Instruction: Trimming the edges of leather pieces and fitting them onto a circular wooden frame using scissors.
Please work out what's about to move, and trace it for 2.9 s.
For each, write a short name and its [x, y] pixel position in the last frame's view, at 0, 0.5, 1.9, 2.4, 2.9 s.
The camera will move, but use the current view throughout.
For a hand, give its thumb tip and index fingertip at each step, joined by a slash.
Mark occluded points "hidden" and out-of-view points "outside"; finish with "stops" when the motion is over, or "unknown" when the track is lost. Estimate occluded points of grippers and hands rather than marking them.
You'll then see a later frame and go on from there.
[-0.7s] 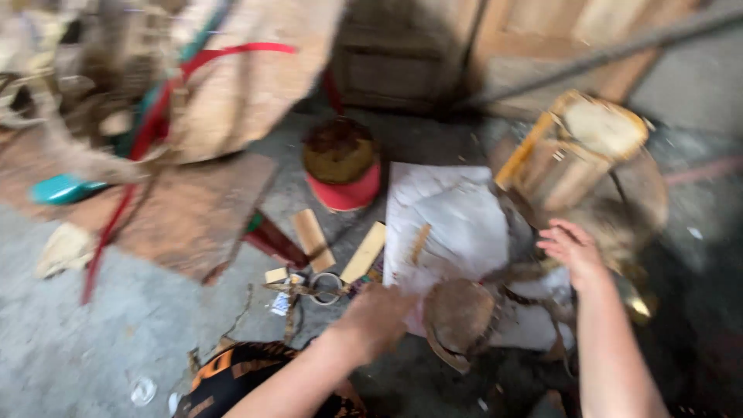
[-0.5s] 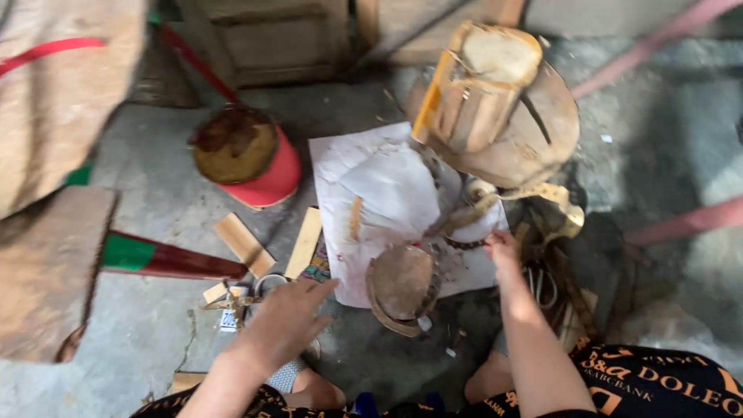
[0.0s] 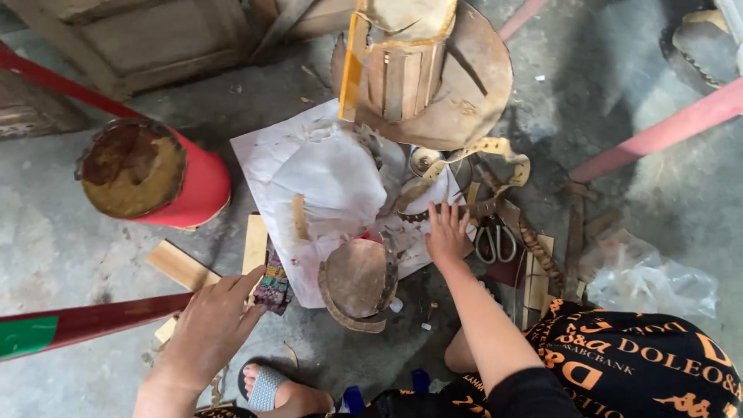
twisted brown cord: [191, 350] [191, 350] [191, 350] [191, 350] [203, 321]
left hand: [264, 306]/[264, 271] [271, 294]/[274, 257] [224, 315]/[224, 310] [223, 374]/[199, 374] [223, 328]/[225, 332]
right hand: [434, 233]/[430, 204] [469, 209]/[463, 218] unknown

